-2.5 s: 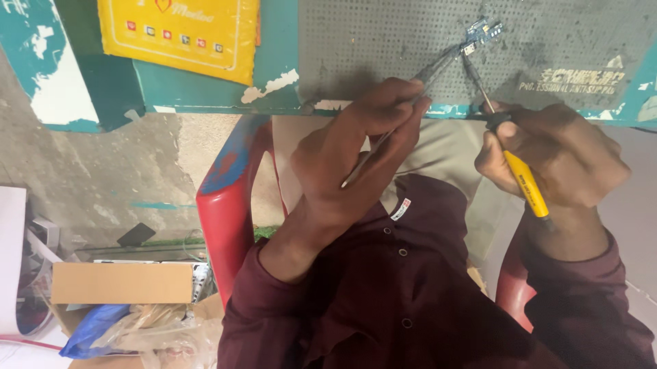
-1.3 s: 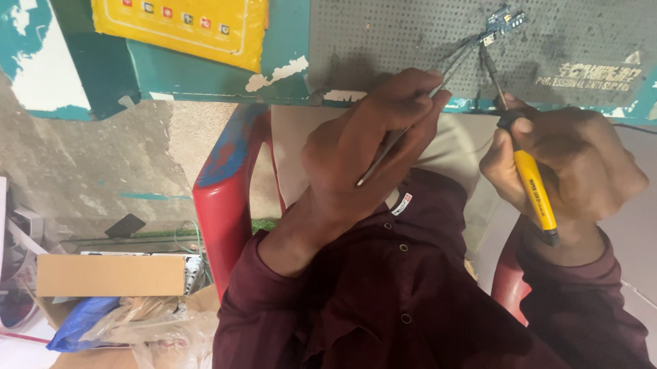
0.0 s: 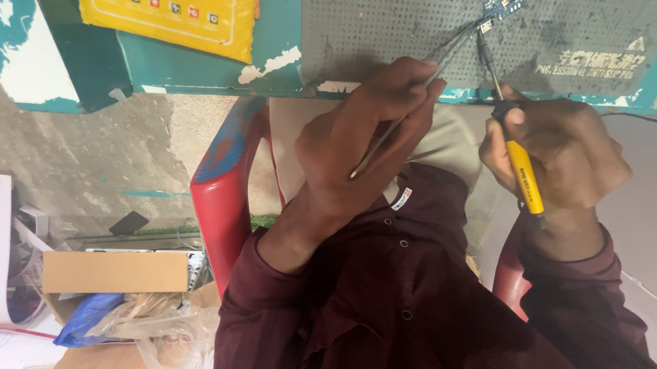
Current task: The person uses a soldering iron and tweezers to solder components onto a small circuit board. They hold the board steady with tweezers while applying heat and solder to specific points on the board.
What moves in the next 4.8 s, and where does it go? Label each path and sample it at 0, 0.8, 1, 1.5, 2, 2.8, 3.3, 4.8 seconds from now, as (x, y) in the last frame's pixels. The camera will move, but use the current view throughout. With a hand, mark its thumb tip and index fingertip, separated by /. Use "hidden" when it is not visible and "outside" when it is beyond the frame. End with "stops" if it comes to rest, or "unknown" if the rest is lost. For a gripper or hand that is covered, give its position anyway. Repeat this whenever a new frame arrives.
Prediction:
yellow-handled soldering iron: (513, 147) (537, 136) (538, 138) (537, 137) (540, 134) (536, 134) (531, 133) (526, 133)
metal tweezers: (413, 100) (410, 104) (411, 103) (410, 104) (409, 103) (449, 89) (472, 69) (382, 102)
left hand: (430, 97)/(410, 88) (432, 96)/(409, 93) (432, 96)/(408, 91) (433, 96)/(408, 90) (430, 96)/(406, 93) (454, 107)/(444, 103) (455, 122)/(459, 120) (406, 96)/(388, 91)
right hand: (490, 115)/(514, 110) (507, 115)/(537, 109) (506, 116)/(538, 109) (508, 115)/(540, 112) (508, 118)/(541, 109) (507, 110)/(538, 109) (508, 112)/(532, 107) (501, 114)/(529, 109)

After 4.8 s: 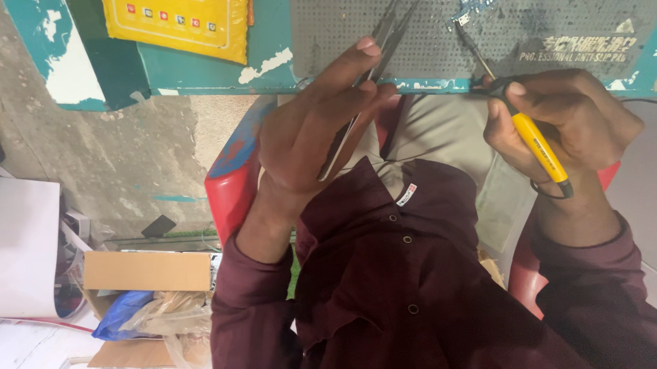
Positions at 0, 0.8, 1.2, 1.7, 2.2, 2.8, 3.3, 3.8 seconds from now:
yellow-handled soldering iron: (519, 119) (537, 119) (536, 121) (533, 122) (534, 120) (540, 124) (541, 122) (555, 122)
metal tweezers: (364, 90) (422, 46) (421, 47) (421, 47) (423, 44) (422, 43) stops
left hand: (390, 85)/(366, 78) (395, 105)/(398, 88) (400, 107)/(402, 85) (401, 99)/(398, 86) (399, 97)/(400, 83) (397, 93)/(399, 79) (397, 91)/(396, 74) (395, 89)/(396, 69)
right hand: (494, 101)/(519, 94) (506, 104)/(538, 89) (503, 106)/(538, 94) (504, 104)/(534, 93) (506, 98)/(538, 89) (513, 108)/(542, 90) (512, 105)/(543, 89) (531, 105)/(553, 85)

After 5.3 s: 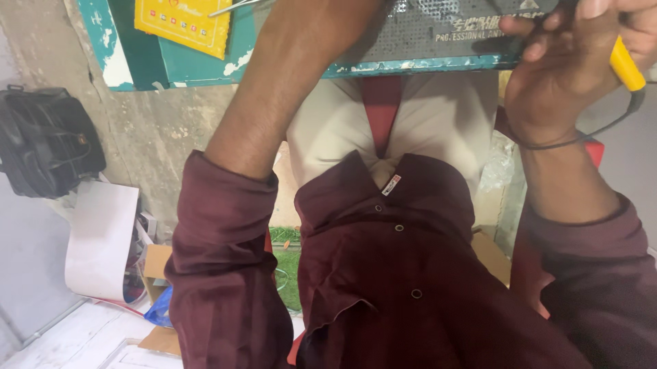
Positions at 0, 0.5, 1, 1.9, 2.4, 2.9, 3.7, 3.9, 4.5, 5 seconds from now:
yellow-handled soldering iron: (619, 56) (608, 47) (611, 52) (468, 72) (463, 73) (464, 76) (475, 76) stops
right hand: outside/(578, 19) outside/(565, 13) outside/(574, 15) (441, 61)/(460, 39) (436, 70)/(455, 41) (441, 74)/(456, 46) (450, 74)/(471, 50) (450, 74)/(470, 49) (443, 74)/(470, 44) (440, 73)/(472, 47)

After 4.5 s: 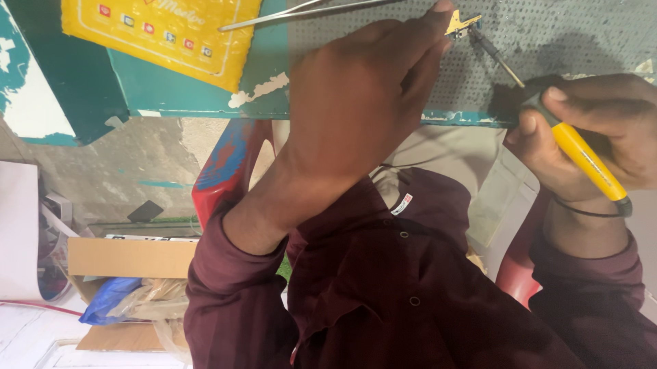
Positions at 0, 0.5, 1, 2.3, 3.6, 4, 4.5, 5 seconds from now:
yellow-handled soldering iron: (560, 130) (561, 130) (562, 132) (563, 141) (565, 138) (568, 134) (567, 136) (571, 138)
right hand: (520, 119)/(565, 97) (520, 119)/(567, 100) (519, 117)/(543, 117) (521, 123)/(559, 100) (526, 118)/(566, 98) (529, 116)/(568, 102) (530, 123)/(570, 103) (530, 118)/(566, 99)

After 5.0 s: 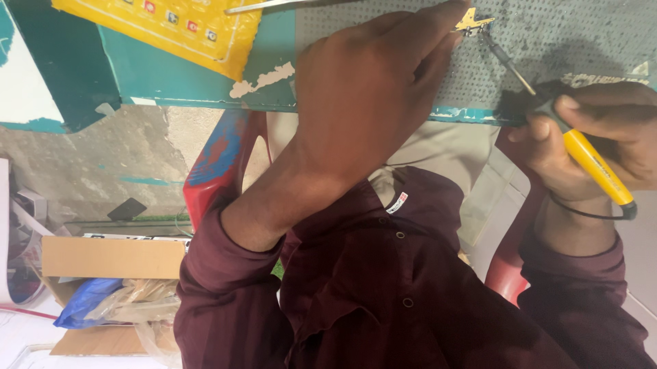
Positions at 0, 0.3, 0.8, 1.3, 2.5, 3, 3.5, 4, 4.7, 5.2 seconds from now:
right hand: (530, 116)/(565, 97) (531, 117)/(570, 100) (533, 117)/(574, 103) (533, 116)/(570, 104) (536, 117)/(571, 103) (535, 122)/(563, 108) (521, 118)/(548, 122) (523, 122)/(559, 108) (520, 122)/(565, 103) (524, 122)/(565, 106)

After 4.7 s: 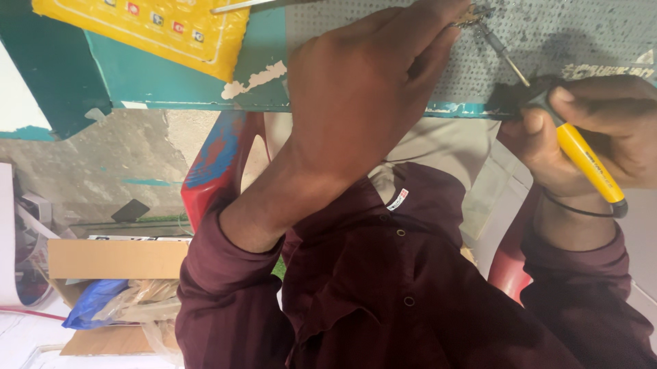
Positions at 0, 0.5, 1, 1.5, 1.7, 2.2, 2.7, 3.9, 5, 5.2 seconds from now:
right hand: (521, 115)/(568, 94) (525, 114)/(568, 98) (531, 117)/(565, 98) (529, 110)/(557, 110) (524, 115)/(553, 106) (522, 108)/(561, 100) (520, 111)/(568, 92) (519, 106)/(542, 109) (524, 112)/(569, 93) (524, 112)/(553, 108)

